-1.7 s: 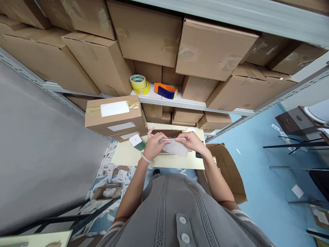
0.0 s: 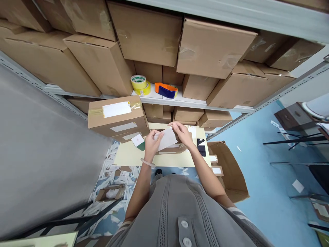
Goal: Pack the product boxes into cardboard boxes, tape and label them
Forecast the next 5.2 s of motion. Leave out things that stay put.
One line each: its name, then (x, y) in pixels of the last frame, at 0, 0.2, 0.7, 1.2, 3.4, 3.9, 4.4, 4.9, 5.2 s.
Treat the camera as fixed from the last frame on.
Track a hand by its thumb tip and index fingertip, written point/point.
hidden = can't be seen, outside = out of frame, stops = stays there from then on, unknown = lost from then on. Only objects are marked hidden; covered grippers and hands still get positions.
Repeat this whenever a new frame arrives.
small open cardboard box: (170, 144) (170, 144) (170, 144) (170, 144) outside outside outside outside outside
translucent white wrapping sheet: (167, 139) (168, 141) (153, 133) (174, 136) outside stops
left hand: (163, 133)/(160, 138) (167, 135)/(166, 138) (148, 126)/(149, 127) (170, 129)/(170, 131) outside unknown
right hand: (174, 125)/(169, 128) (168, 129)/(171, 136) (188, 124)/(185, 128) (180, 130)/(177, 127) (148, 232)/(151, 228) unknown

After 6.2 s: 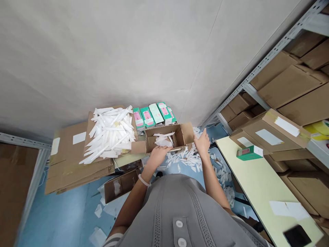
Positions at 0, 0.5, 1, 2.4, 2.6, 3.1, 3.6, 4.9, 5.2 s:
handful of white paper filler: hidden hidden hidden (124, 121) (149, 123) (165, 134) (164, 143) stops
left hand: (163, 153)/(173, 149) (164, 156)/(174, 152) (160, 150)/(161, 142) (118, 130)/(123, 117) (140, 133)/(150, 120) (164, 141)/(171, 132) (161, 141)/(165, 131) (108, 152)/(111, 148) (104, 147)/(111, 142)
right hand: (194, 135)/(203, 129) (180, 138)/(184, 129) (182, 142)/(183, 131) (184, 143)/(181, 128) stops

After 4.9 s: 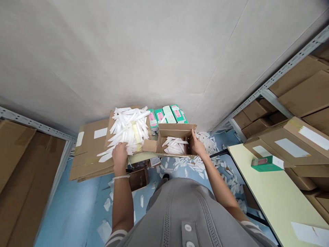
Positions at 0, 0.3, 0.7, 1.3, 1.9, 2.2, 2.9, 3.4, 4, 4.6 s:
small open cardboard box: (176, 141) (176, 141) (176, 141) (177, 142) (179, 142) (187, 148) (237, 179) (291, 210) (307, 209) (311, 209)
handful of white paper filler: (109, 154) (111, 149) (154, 138) (181, 144) stops
left hand: (126, 148)/(128, 144) (123, 143)/(129, 138) (169, 139)/(174, 138) (179, 143)/(182, 134) (160, 139)/(160, 129) (164, 141)/(164, 131) (214, 162)/(217, 158) (264, 186)/(266, 181) (285, 167)/(290, 163) (277, 167)/(281, 165)
right hand: (195, 146)/(194, 130) (196, 147)/(194, 131) (195, 146)/(194, 131) (195, 147)/(195, 133) (199, 152)/(197, 135) (209, 158)/(211, 141) (259, 210)/(271, 192) outside outside outside

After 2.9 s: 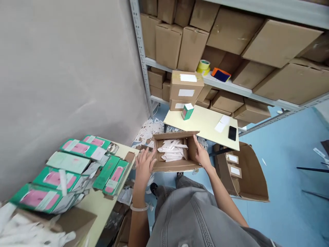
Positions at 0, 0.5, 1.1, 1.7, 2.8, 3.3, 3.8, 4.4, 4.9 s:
small open cardboard box: (176, 152) (208, 130) (212, 120) (213, 118) (218, 117) stops
green product box: (188, 111) (188, 111) (188, 111) (189, 111) (209, 103) (212, 105) (219, 114) (217, 118) (217, 118)
left hand: (154, 159)/(155, 151) (192, 134)/(191, 128) (193, 107)/(193, 102) (191, 110)/(192, 107) (209, 103)/(208, 99) (212, 102)/(206, 99) (217, 108)/(211, 108) (214, 115)/(211, 115) (215, 115)/(213, 115)
right hand: (199, 152)/(195, 136) (225, 137)/(227, 125) (227, 129)/(230, 118) (227, 125)/(229, 114) (223, 119)/(221, 115) (219, 119)/(222, 111) (226, 117)/(224, 117) (220, 117)/(220, 118) (222, 118)/(221, 118)

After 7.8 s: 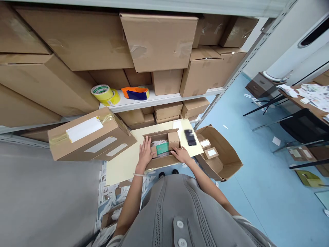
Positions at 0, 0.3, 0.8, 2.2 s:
left hand: (154, 151)/(151, 139) (152, 153)/(151, 145) (151, 149)/(147, 137) (148, 145)/(145, 142)
right hand: (171, 151)/(172, 148) (171, 149)/(170, 146) (168, 141)/(168, 129) (175, 138)/(175, 135)

